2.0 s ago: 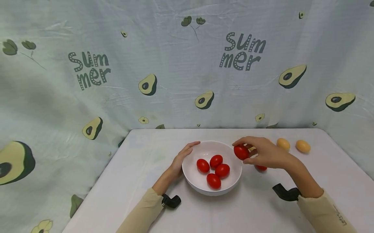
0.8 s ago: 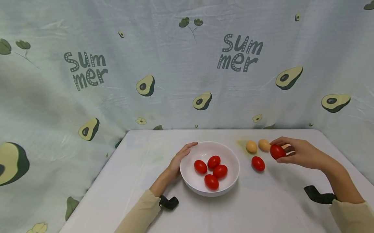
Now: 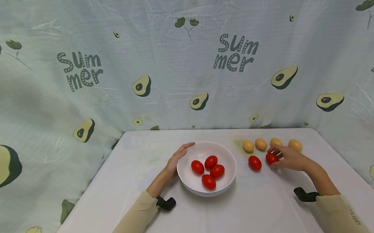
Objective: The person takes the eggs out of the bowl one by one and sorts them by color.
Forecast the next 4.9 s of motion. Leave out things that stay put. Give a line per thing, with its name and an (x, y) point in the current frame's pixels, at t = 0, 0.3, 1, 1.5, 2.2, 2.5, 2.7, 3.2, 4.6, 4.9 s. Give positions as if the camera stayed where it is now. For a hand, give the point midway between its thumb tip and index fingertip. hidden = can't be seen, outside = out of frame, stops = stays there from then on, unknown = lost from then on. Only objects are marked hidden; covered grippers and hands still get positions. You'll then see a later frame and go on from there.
right hand: (266, 160) (267, 161) (266, 161) (263, 155) (221, 152) (210, 147) (202, 147) (200, 145) (189, 169) (190, 173)

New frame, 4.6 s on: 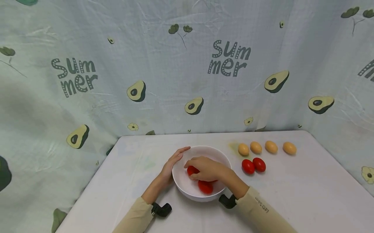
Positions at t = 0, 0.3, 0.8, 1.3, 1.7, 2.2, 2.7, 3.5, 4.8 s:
red egg: (193, 172) (193, 174) (194, 171) (197, 163) (203, 156) (226, 152) (255, 146) (277, 152) (273, 162)
right hand: (185, 173) (186, 178) (187, 174) (191, 165) (197, 160) (220, 154) (249, 148) (270, 152) (267, 163)

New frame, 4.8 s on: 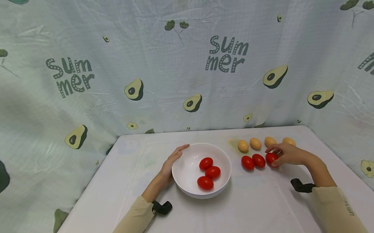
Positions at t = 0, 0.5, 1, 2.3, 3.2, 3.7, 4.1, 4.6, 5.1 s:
red egg: (206, 164) (206, 164) (206, 164) (206, 164) (203, 167) (204, 169) (204, 166) (206, 160) (212, 155)
right hand: (266, 159) (266, 159) (267, 159) (208, 156) (199, 170) (198, 174) (197, 170) (199, 165) (207, 158)

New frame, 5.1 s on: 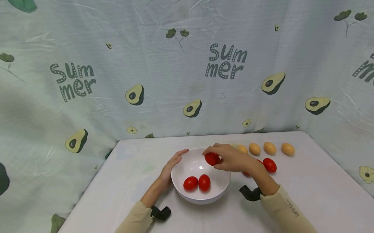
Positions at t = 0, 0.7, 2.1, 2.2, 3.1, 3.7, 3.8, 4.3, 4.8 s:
red egg: (212, 159) (223, 153) (277, 151) (281, 151) (284, 160) (282, 162) stops
right hand: (206, 162) (218, 156) (269, 152) (273, 153) (280, 161) stops

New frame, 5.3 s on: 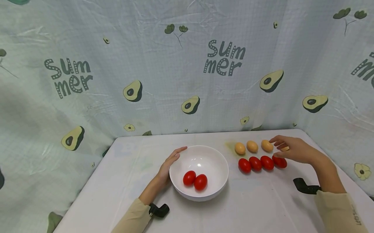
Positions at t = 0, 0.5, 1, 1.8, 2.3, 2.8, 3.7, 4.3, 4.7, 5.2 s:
right hand: (269, 150) (259, 146) (255, 144) (241, 148) (220, 157) (196, 166) (184, 178) (183, 183) stops

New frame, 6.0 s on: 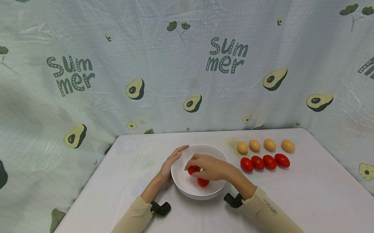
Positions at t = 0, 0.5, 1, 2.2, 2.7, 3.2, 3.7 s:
red egg: (194, 170) (197, 164) (198, 162) (212, 156) (222, 152) (241, 149) (258, 147)
right hand: (188, 173) (190, 167) (192, 168) (206, 159) (216, 154) (235, 151) (252, 150)

